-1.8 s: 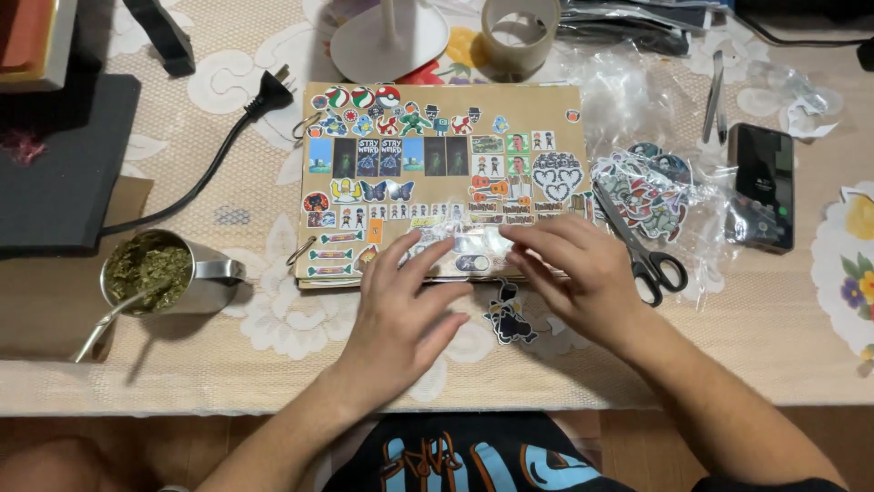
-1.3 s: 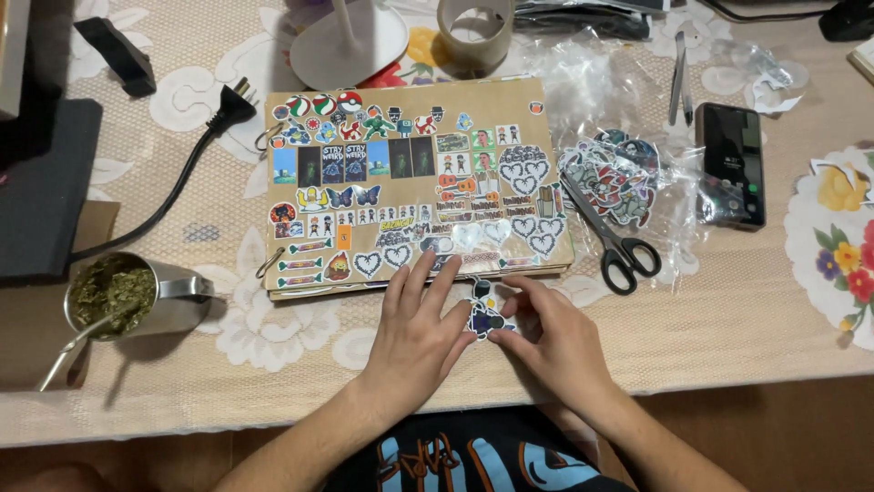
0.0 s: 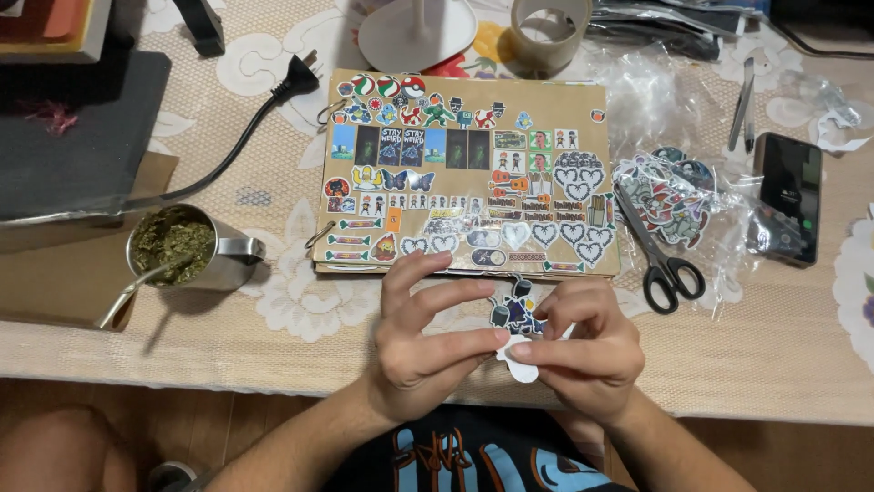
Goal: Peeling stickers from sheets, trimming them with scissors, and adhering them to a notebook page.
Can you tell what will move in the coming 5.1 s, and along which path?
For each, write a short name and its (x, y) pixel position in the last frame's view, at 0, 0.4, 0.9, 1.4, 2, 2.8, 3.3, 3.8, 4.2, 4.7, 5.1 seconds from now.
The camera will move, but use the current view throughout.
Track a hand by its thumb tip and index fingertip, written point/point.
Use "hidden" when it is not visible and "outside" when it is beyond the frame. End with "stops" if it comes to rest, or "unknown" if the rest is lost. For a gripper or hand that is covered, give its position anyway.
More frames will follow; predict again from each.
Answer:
dark toy figure sticker: (519, 359) (504, 383) (490, 368) (491, 355) (464, 202) (446, 180) stops
left hand: (487, 346)/(507, 340) (486, 372)/(493, 367) (470, 362)/(477, 364) (476, 350)/(481, 348) (451, 276)/(424, 237) (437, 273)/(412, 241) (406, 313)/(389, 211) (426, 347)/(428, 225) (499, 338)/(492, 303) (501, 317)/(492, 304) (494, 299)/(485, 298)
right hand: (523, 356)/(517, 348) (506, 385)/(504, 373) (501, 360)/(496, 357) (497, 358)/(502, 343) (472, 197)/(477, 184) (443, 180)/(464, 157) (521, 196)/(534, 189) (510, 296)/(491, 281) (545, 297)/(541, 280) (536, 342)/(540, 309) (537, 332)/(548, 292)

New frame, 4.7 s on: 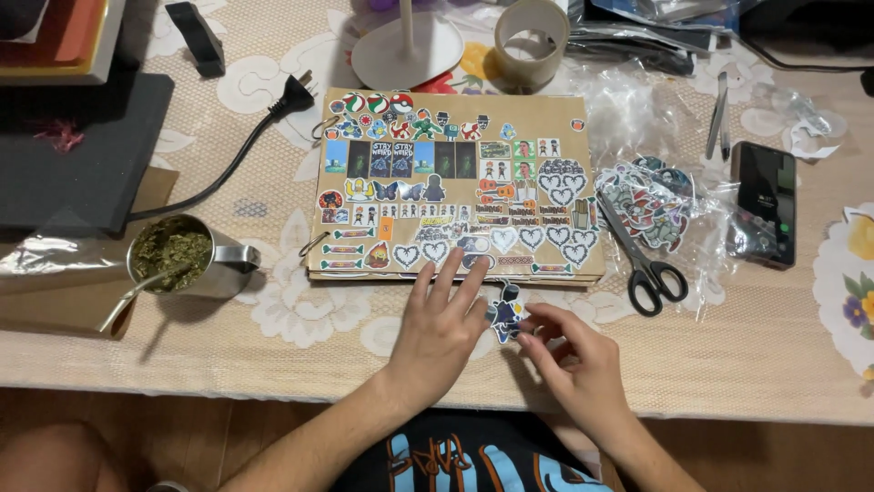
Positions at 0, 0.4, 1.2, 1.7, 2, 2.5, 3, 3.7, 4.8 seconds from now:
small dark sticker: (492, 314) (492, 314) (481, 290) (469, 307) (468, 311) (480, 335) (493, 185) (456, 109) (443, 118)
left hand: (489, 319)/(480, 306) (481, 301)/(473, 300) (466, 289)/(480, 290) (467, 301)/(479, 300) (470, 307)/(476, 307) (476, 331)/(483, 331) (438, 307)/(473, 288) (389, 319)/(430, 309) (307, 253)/(381, 196)
right hand: (522, 342)/(525, 310) (523, 332)/(533, 293) (482, 317)/(483, 295) (477, 332)/(477, 303) (473, 341)/(476, 309) (514, 332)/(494, 326) (501, 183)/(504, 192) (461, 105)/(460, 107) (449, 179)/(458, 171)

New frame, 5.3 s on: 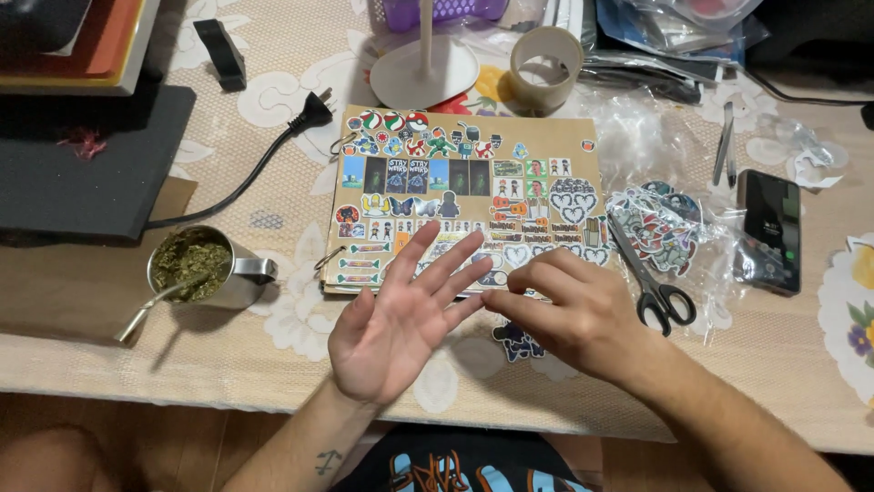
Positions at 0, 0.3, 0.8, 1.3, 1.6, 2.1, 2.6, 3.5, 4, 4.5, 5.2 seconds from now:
metal mate cup with straw: (195, 265) (195, 265) (195, 265) (195, 265) (195, 265) (195, 265) (195, 265) (195, 265) (195, 265) (195, 265) (195, 286)
dark toy figure sticker: (508, 335) (508, 335) (512, 331) (514, 323) (510, 338) (513, 343) (488, 348) (472, 204) stops
left hand: (369, 294)/(439, 222) (484, 340)/(502, 265) (506, 341)/(498, 327) (509, 328)/(506, 326) (495, 362)/(495, 352) (500, 370)/(505, 352) (485, 359)/(484, 354) (433, 301)/(434, 290) (431, 309)/(434, 297) (238, 315)/(115, 309) (247, 295)/(158, 258)
right hand: (507, 306)/(486, 293) (520, 314)/(518, 300) (559, 347)/(554, 318) (519, 343)/(524, 319) (522, 345)/(521, 334) (536, 343)/(518, 341) (505, 350)/(503, 340) (476, 203)/(485, 195) (471, 206)/(481, 206) (471, 199)/(490, 205) (470, 195)/(487, 201)

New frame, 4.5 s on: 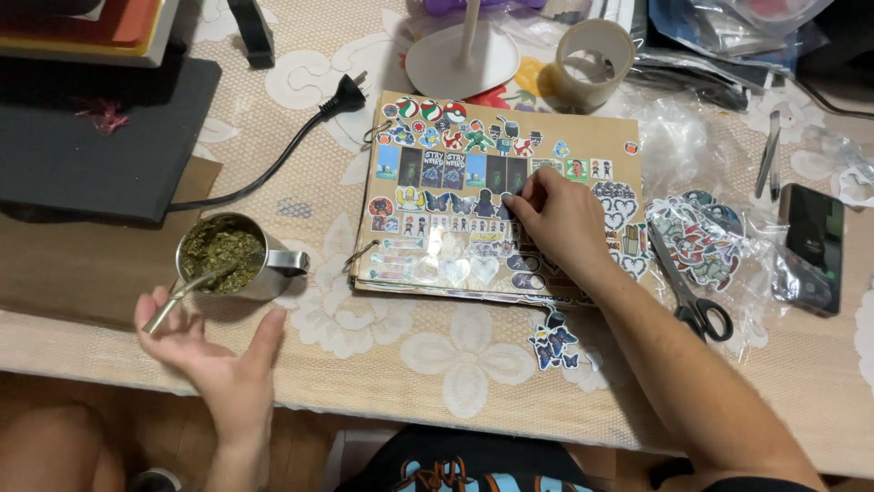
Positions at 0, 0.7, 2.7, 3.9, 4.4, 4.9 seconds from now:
metal mate cup with straw: (227, 256) (230, 276) (590, 455) (206, 255) stops
left hand: (273, 309)/(149, 299) (284, 289)/(193, 246) outside/(529, 478) (362, 352)/(315, 355) (499, 199)/(498, 182) (497, 205)/(497, 186)
right hand: (510, 198)/(530, 205) (509, 193)/(525, 200) (505, 190)/(525, 200) (644, 179)/(637, 183) outside outside/(563, 4)

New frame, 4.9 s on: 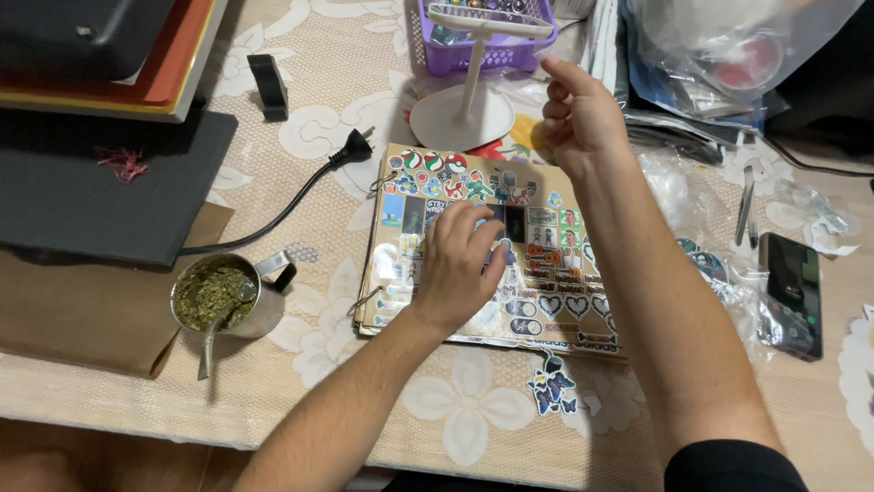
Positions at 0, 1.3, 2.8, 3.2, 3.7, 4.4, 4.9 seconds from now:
strip of clear tape: hidden hidden (585, 311) (581, 301) (561, 297) (551, 302) (558, 308)
left hand: (501, 247)/(501, 229) (501, 247)/(502, 233) (566, 314)/(565, 307) (562, 296)/(563, 293) (549, 289)/(544, 288) (538, 290)/(536, 292) (550, 299)/(552, 294)
right hand: (544, 58)/(560, 72) (585, 11)/(596, 23) (606, 320)/(602, 317) (691, 383)/(677, 346) (778, 424)/(774, 404) (738, 394)/(748, 379) (689, 378)/(694, 337)

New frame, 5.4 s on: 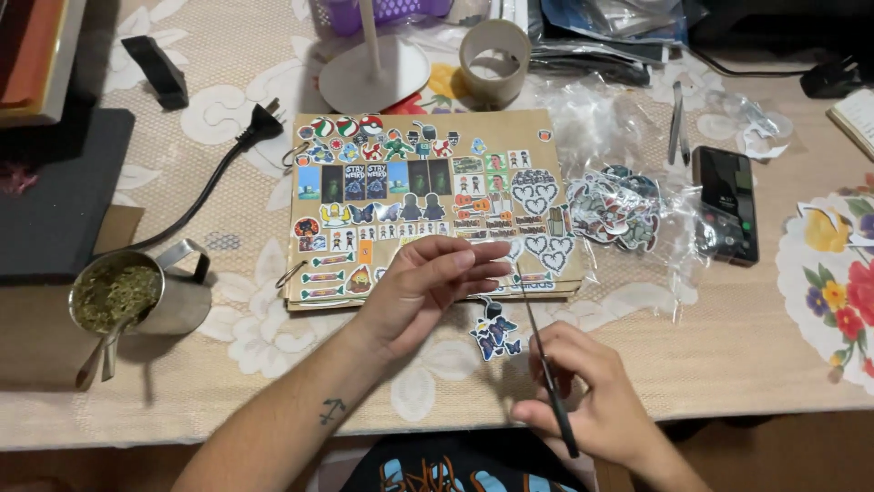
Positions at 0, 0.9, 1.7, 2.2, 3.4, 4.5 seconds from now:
black-handled scissors: (549, 376) (502, 342) (502, 332) (516, 354) (614, 289) (614, 289)
strip of clear tape: (494, 260) (477, 248) (479, 246) (472, 245) (537, 203) (562, 239)
left hand: (472, 261)/(476, 251) (459, 250)/(458, 248) (461, 249)/(452, 224) (460, 243)/(430, 200) (528, 207)/(482, 124) (543, 322)/(586, 424)
right hand: (512, 408)/(544, 385) (461, 357)/(490, 350) (466, 348)/(493, 348) (488, 378)/(511, 354) (538, 206)/(549, 188) (572, 237)/(569, 247)

